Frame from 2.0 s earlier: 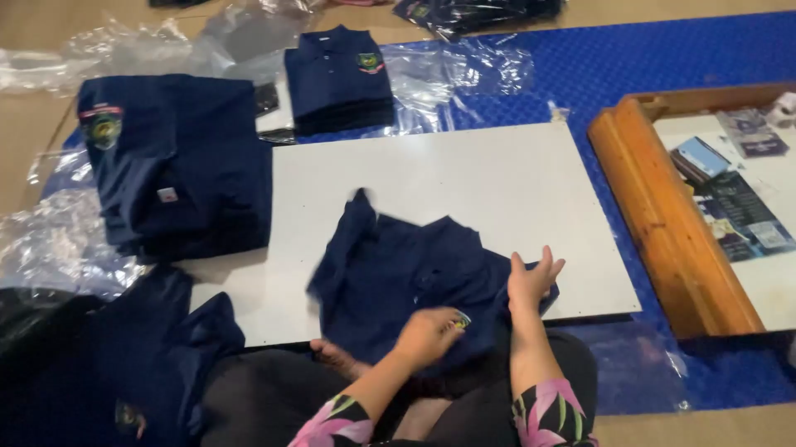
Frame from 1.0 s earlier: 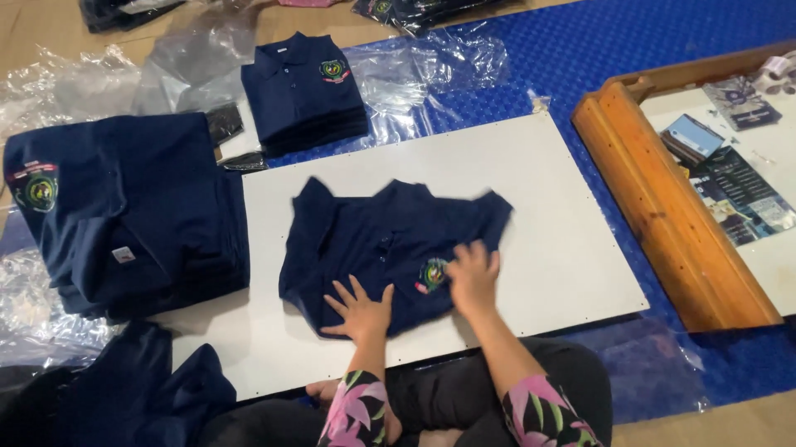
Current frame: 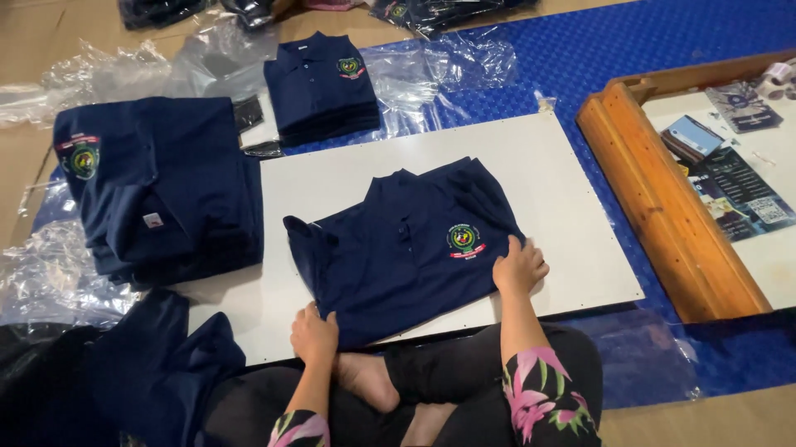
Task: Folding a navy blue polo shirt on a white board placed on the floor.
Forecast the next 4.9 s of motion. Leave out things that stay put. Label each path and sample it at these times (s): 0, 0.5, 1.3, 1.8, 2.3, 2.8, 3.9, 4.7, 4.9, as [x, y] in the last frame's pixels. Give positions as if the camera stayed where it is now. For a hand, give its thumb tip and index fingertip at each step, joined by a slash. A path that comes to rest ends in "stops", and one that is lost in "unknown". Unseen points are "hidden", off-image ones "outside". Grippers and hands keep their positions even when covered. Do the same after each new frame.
navy blue polo shirt: [404, 257] [408, 293] [412, 283] [415, 287] stops
left hand: [333, 314]/[315, 305] [333, 322]/[322, 311] [415, 295]/[413, 293] [420, 296]/[421, 299] [422, 304]/[420, 299] [416, 302]/[417, 302] [414, 301]/[412, 302] [419, 307]/[408, 297] [417, 307]/[407, 298]
right hand: [502, 258]/[512, 239] [495, 259]/[495, 249] [423, 293]/[426, 290] [427, 295]/[431, 292] [426, 298]/[429, 294] [422, 300]/[426, 298] [418, 307]/[421, 307] [419, 312]/[423, 311] [422, 308]/[424, 303]

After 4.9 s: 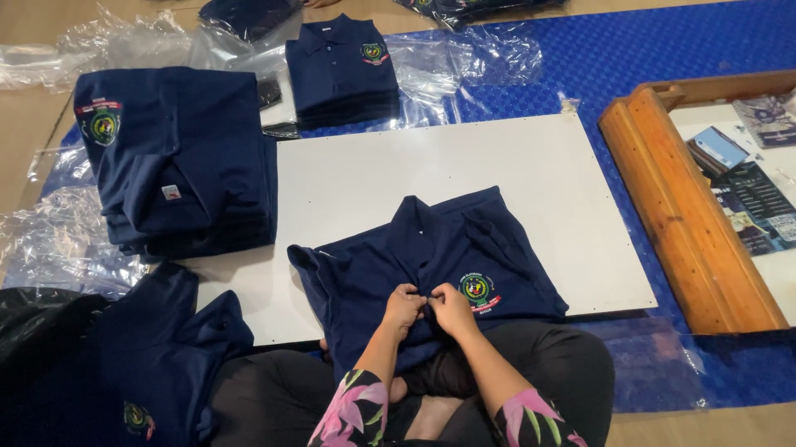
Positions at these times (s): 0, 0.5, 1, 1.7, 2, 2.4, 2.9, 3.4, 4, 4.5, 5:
left hand: [426, 299]/[415, 289] [427, 301]/[417, 290] [425, 309]/[430, 303] [421, 277]/[418, 275] stops
right hand: [431, 299]/[433, 294] [427, 298]/[429, 295] [423, 281]/[432, 262] [428, 268]/[431, 263] [428, 277]/[436, 273] [418, 273]/[426, 272] [423, 275]/[425, 277] [420, 285]/[425, 282] stops

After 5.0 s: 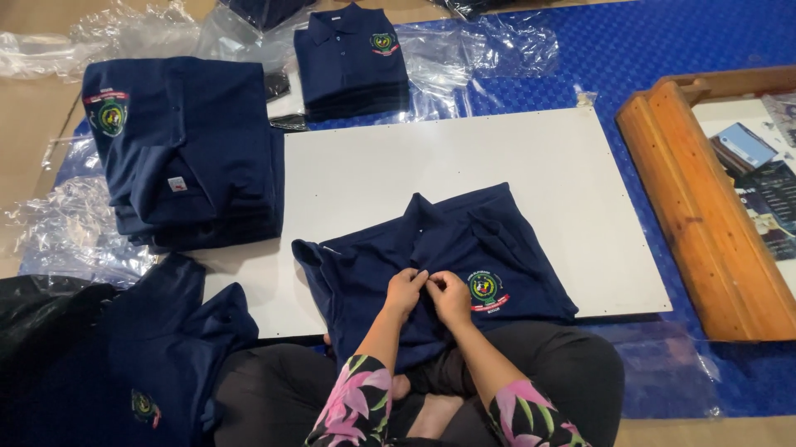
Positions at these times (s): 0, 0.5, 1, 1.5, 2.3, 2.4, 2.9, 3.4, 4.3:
left hand: [426, 273]/[423, 275] [427, 275]/[423, 276] [423, 275]/[422, 277] [423, 282]/[420, 276] [372, 268]/[345, 249] [374, 258]/[349, 239] [410, 246]/[412, 229] [339, 195]/[330, 205] [385, 251]/[375, 230]
right hand: [428, 282]/[431, 280] [427, 282]/[431, 282] [425, 281]/[428, 282] [429, 276]/[428, 278] [528, 235]/[560, 229] [538, 235]/[569, 230] [440, 196]/[442, 191] [461, 165]/[460, 173] [518, 205]/[513, 201]

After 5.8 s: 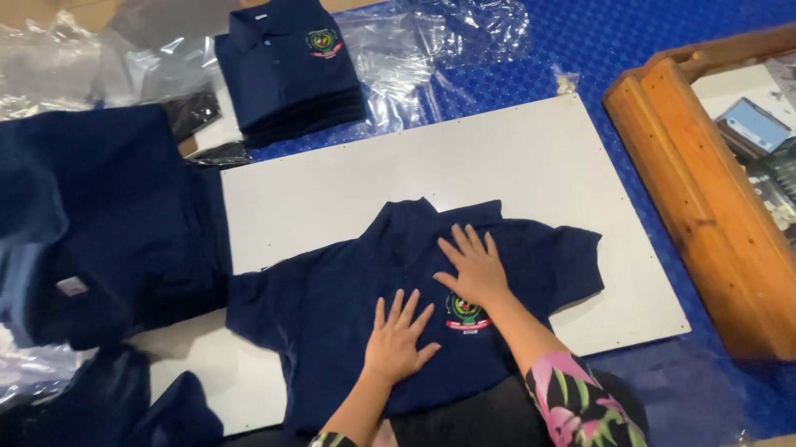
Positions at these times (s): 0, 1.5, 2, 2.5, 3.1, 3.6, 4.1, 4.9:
navy blue polo shirt: [417, 317] [420, 333] [419, 337] [420, 336] [422, 334] [422, 335] stops
left hand: [438, 345]/[433, 306] [441, 242]/[446, 237] [421, 232]/[421, 234] [428, 257]/[423, 253] [407, 294]/[403, 288] [405, 305]/[389, 291] [371, 307]/[369, 306] [366, 308]/[366, 308]
right hand: [435, 275]/[440, 239] [451, 286]/[452, 278] [468, 281]/[474, 268] [448, 276]/[449, 272] [438, 272]/[436, 259] [435, 276]/[437, 273] [445, 270]/[448, 279] [447, 262]/[450, 252]

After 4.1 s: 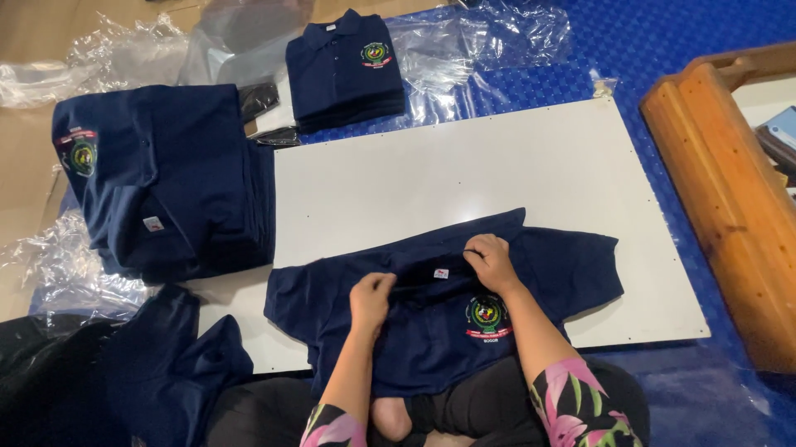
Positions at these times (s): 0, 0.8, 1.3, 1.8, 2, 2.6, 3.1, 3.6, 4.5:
navy blue polo shirt: [435, 310] [437, 311] [433, 309] [437, 309] [436, 308] [432, 306] [433, 302] [438, 301] [446, 291]
left hand: [394, 276]/[392, 277] [388, 275]/[389, 277] [385, 258]/[387, 249] [411, 272]/[413, 266] [418, 277]/[395, 271] [385, 282]/[362, 258] [433, 273]/[415, 242] [404, 229]/[395, 220] [433, 233]/[414, 210]
right hand: [465, 249]/[467, 257] [467, 240]/[470, 231] [408, 306]/[420, 308] [469, 250]/[480, 241] [492, 243]/[492, 234] [470, 263]/[482, 234] [469, 258]/[483, 231] [471, 257]/[484, 229] [524, 242]/[532, 220]

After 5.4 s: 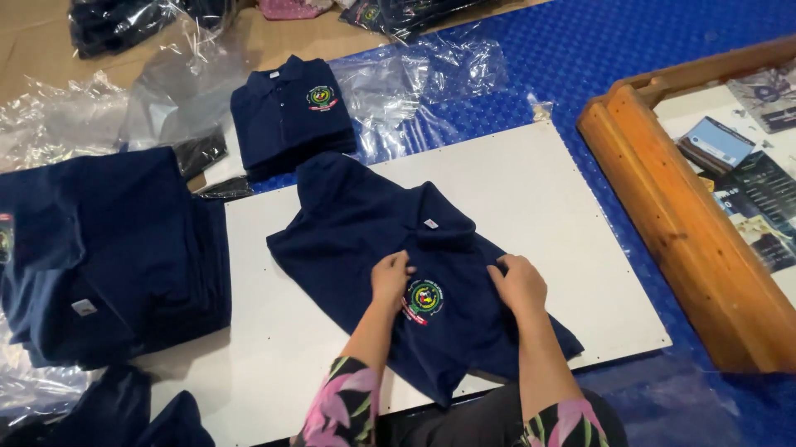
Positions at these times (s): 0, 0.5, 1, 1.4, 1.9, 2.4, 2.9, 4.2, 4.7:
navy blue polo shirt: [404, 279] [406, 274] [400, 273] [374, 290] [366, 308] [433, 248] [429, 250] [422, 280] [416, 283]
left hand: [406, 254]/[406, 254] [433, 232]/[420, 241] [449, 261]/[424, 257] [292, 384]/[297, 361] [321, 339]/[289, 322] [350, 256]/[327, 237] [353, 330]/[347, 319] [277, 368]/[272, 365] [374, 405]/[365, 384]
right hand: [489, 268]/[498, 262] [486, 271]/[492, 268] [427, 304]/[423, 298] [462, 272]/[453, 263] [389, 272]/[388, 238] [499, 222]/[523, 198] [523, 241]/[536, 212] [534, 321]/[554, 289] [516, 327]/[523, 299]

